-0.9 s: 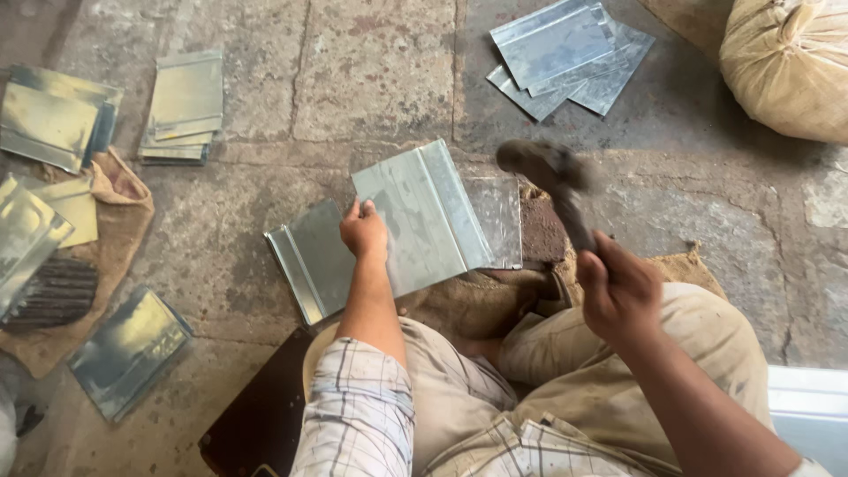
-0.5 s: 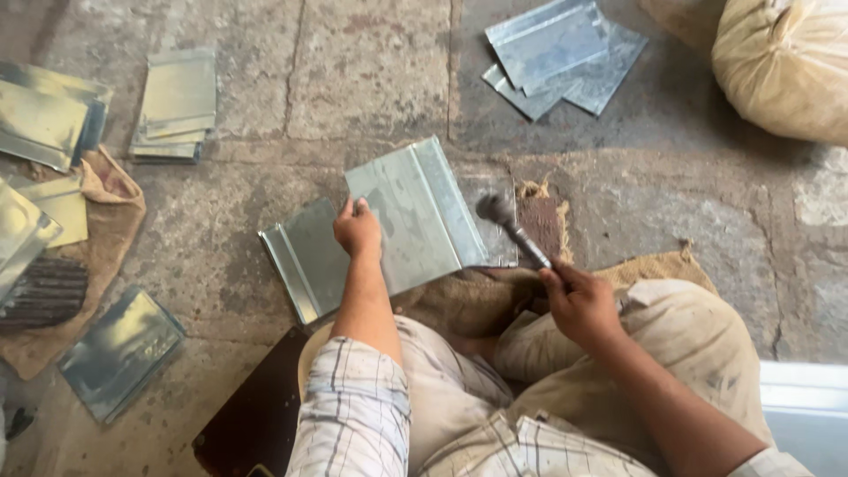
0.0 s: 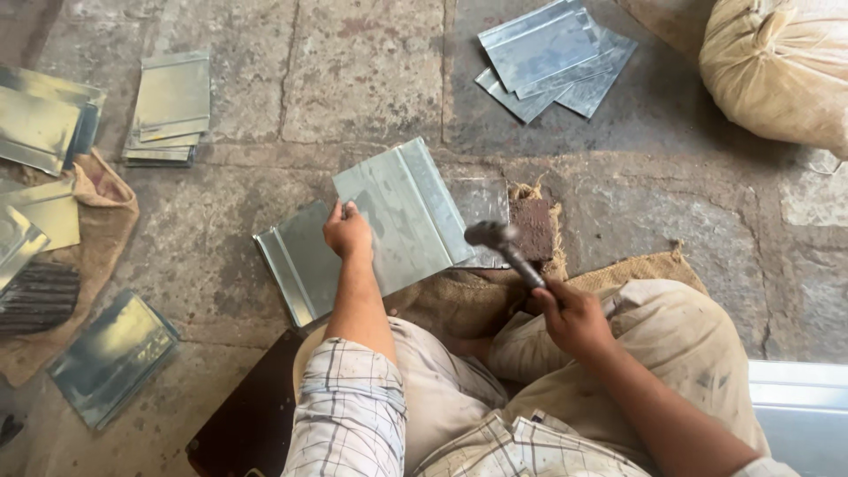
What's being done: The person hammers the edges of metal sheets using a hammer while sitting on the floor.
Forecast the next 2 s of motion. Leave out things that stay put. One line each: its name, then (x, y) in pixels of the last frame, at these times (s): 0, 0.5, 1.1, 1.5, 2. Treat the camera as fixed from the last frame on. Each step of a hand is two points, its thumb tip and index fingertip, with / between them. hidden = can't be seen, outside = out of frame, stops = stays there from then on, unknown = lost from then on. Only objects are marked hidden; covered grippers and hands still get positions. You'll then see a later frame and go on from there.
hammer: (517, 261) (543, 243) (554, 247) (585, 213) (702, 240)
ridged metal sheet: (403, 216) (406, 215) (444, 222) (444, 223) (428, 198)
left hand: (349, 198)/(340, 194) (357, 197)/(355, 202) (385, 257)/(402, 241) (413, 227)/(398, 238) (412, 209)/(383, 213)
right hand: (536, 289)/(538, 276) (557, 270)/(553, 283) (551, 258)/(541, 267) (574, 253)/(569, 254) (769, 298)/(818, 269)

